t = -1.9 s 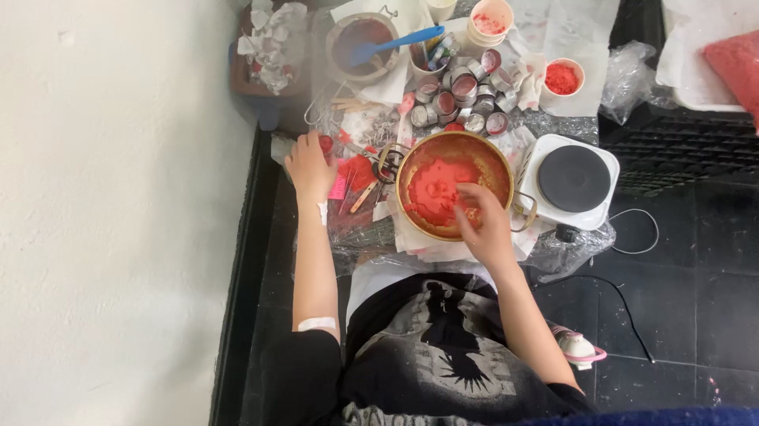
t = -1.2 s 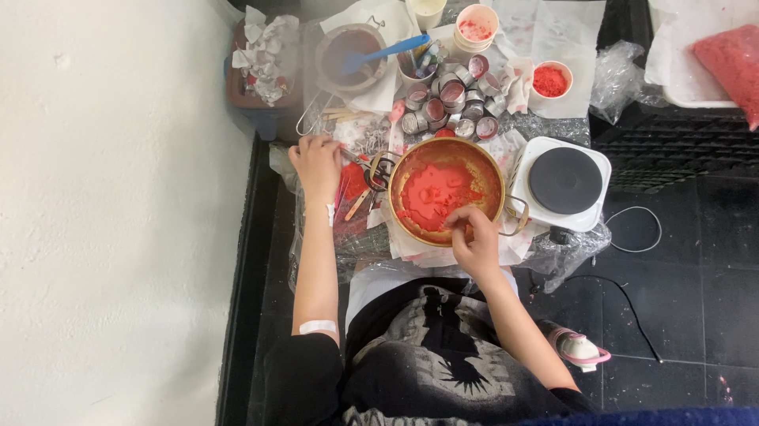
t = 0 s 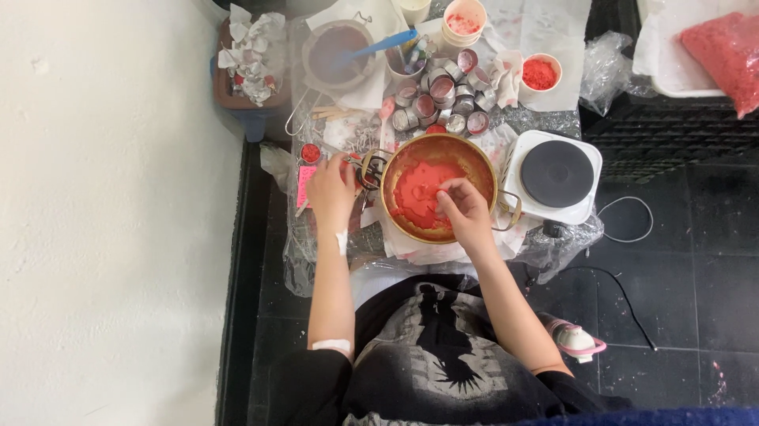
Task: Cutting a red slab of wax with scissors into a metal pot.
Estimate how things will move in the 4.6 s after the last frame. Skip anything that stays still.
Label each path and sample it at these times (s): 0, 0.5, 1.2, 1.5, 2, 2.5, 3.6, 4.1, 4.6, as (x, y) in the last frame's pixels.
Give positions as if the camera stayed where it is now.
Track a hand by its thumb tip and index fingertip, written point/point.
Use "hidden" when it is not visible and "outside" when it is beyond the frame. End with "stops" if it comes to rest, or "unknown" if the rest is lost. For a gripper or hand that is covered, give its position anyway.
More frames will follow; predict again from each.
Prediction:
black-handled scissors: (361, 167) (364, 170) (348, 163) (414, 164) (430, 166) (438, 169) (456, 210) (439, 222) (440, 219)
left hand: (352, 165)/(349, 155) (380, 183)/(356, 159) (355, 180)/(352, 157) (409, 198)/(414, 180) (427, 194)/(423, 190) (424, 193)/(429, 190) (415, 189)/(421, 186) (424, 191)/(428, 189) (428, 191)/(428, 190)
right hand: (441, 194)/(441, 191) (444, 196)/(445, 187) (425, 214)/(421, 204) (440, 196)/(445, 186) (446, 193)/(445, 186) (437, 196)/(429, 177) (453, 247)/(439, 219) (436, 257)/(428, 241) (430, 252)/(432, 242)

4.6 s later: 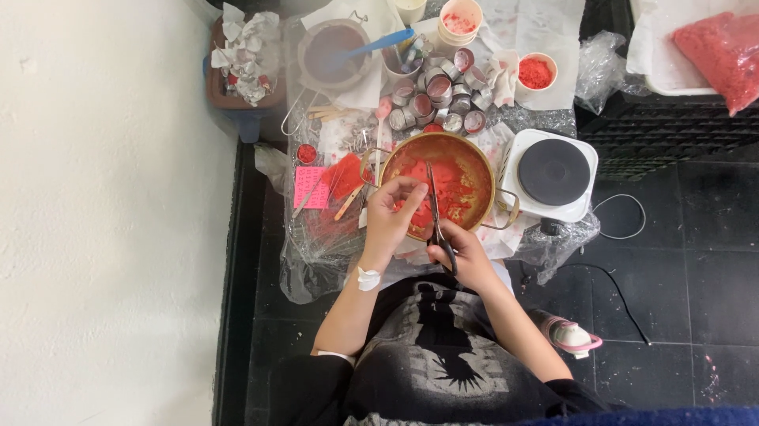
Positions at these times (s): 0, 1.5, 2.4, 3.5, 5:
black-handled scissors: (436, 217) (434, 226) (437, 229) stops
left hand: (423, 188)/(424, 188) (412, 180)/(411, 167) (412, 182)/(405, 167) (412, 189)/(402, 172) (412, 188)/(407, 166)
right hand: (426, 250)/(428, 240) (429, 260)/(430, 248) (432, 264)/(434, 252) (432, 263)/(437, 249) (437, 268)/(439, 250)

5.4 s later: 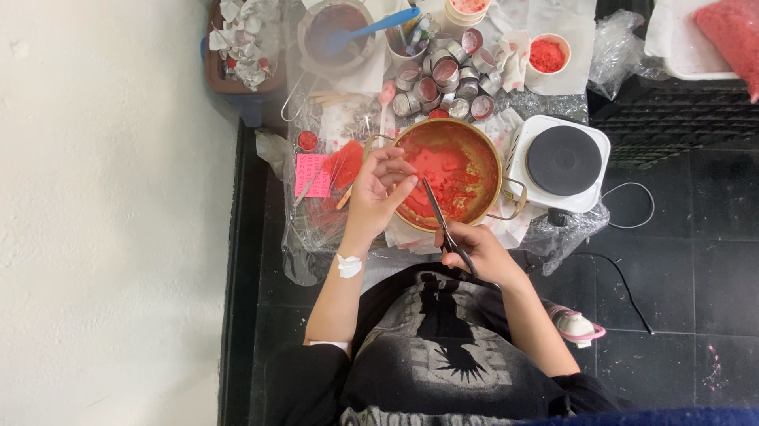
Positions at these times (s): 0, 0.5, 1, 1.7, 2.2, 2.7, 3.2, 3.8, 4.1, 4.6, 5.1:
left hand: (413, 183)/(400, 152) (414, 183)/(403, 152) (415, 184)/(406, 153) (408, 178)/(400, 151) (411, 184)/(400, 150) (416, 191)/(407, 155) (416, 194)/(415, 157) (417, 188)/(418, 178) (414, 189)/(410, 168) (413, 188)/(412, 171) (317, 147)/(314, 146)
right hand: (441, 262)/(441, 246) (440, 260)/(441, 243) (437, 259)/(439, 244) (439, 264)/(443, 248) (441, 264)/(444, 249) (441, 264)/(445, 248) (441, 265)/(447, 250) (438, 257)/(447, 239) (440, 258)/(452, 240) (435, 254)/(447, 233) (441, 246)/(452, 230)

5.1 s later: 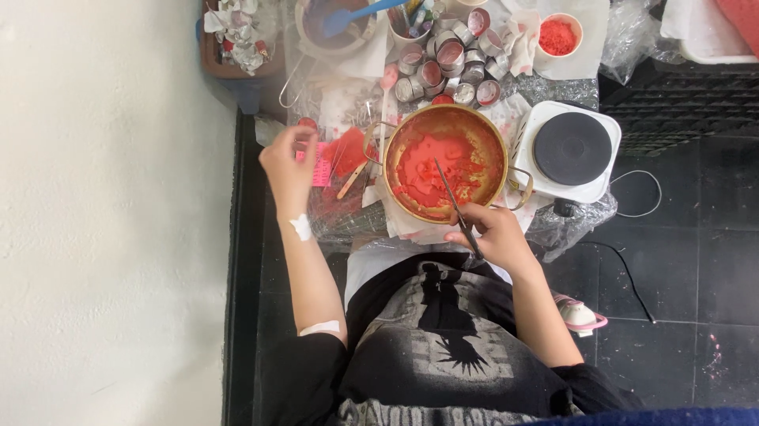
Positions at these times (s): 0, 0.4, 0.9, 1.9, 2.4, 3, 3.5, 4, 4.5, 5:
left hand: (317, 135)/(314, 134) (308, 130)/(305, 122) (415, 183)/(409, 171) (420, 172)/(413, 159) (428, 168)/(421, 137) (427, 171)/(431, 165) (430, 170)/(431, 169) (436, 168)/(435, 172) (440, 170)/(437, 176) (363, 153)/(359, 149)
right hand: (445, 238)/(456, 221) (444, 239)/(455, 223) (448, 232)/(458, 221) (448, 248)/(446, 230) (439, 245)/(443, 227) (437, 251)/(444, 230) (434, 245)/(443, 227) (432, 238)/(448, 219) (431, 236)/(449, 222) (450, 235)/(465, 209)

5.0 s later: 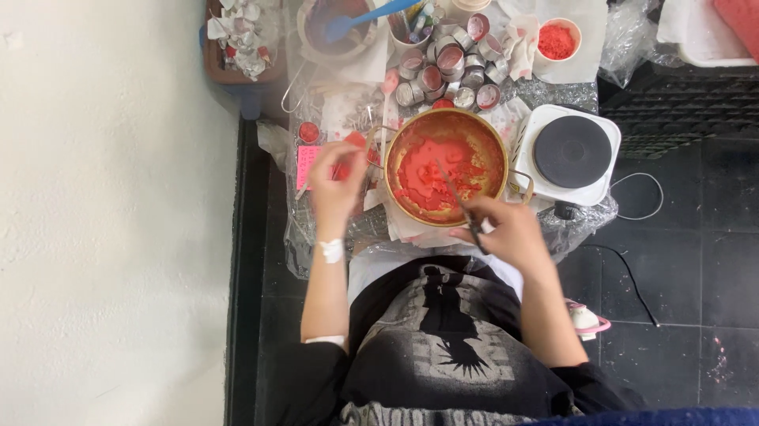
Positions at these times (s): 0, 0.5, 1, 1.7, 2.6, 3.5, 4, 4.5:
black-handled scissors: (460, 204) (463, 216) (464, 222) (478, 219) (472, 198) (259, 205) (250, 184) (264, 187)
left hand: (362, 155)/(358, 151) (305, 128)/(302, 131) (433, 179)/(440, 146) (424, 167)/(422, 158) (441, 215)/(443, 201) (326, 202)/(295, 190) (337, 181)/(323, 167) (335, 166)/(322, 151)
right hand: (449, 235)/(464, 210) (458, 252)/(459, 237) (465, 253)/(450, 247) (466, 242)/(455, 241) (448, 213)/(455, 212) (432, 210)/(435, 198) (430, 214)/(432, 203) (427, 215)/(429, 204)

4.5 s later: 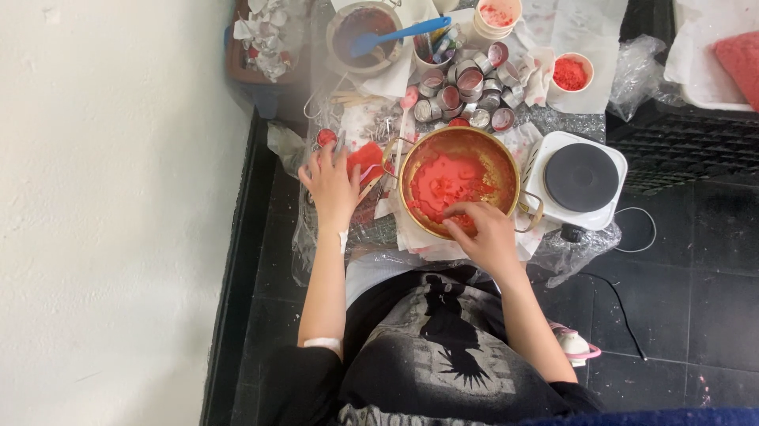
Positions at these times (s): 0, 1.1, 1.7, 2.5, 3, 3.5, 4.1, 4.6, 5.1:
brass pot with two handles: (459, 183) (460, 182) (454, 199) stops
tealight tin filled with red wax: (459, 123) (459, 123) (459, 123) (459, 123) (481, 126) (582, 161) (592, 174) stops
left hand: (356, 167)/(346, 151) (363, 159)/(356, 148) (383, 160)/(383, 153) (347, 155)/(324, 127) (352, 158)/(325, 130) (362, 171)/(352, 154) (355, 179)/(348, 167) (360, 169)/(353, 151) (350, 158)/(344, 154)
right hand: (447, 222)/(450, 211) (444, 223)/(446, 217) (452, 211)/(453, 198) (455, 139)/(464, 119) (489, 135)/(475, 126) (565, 177)/(594, 148) (569, 185)/(605, 157) (453, 208)/(452, 199) (518, 210)/(524, 207)

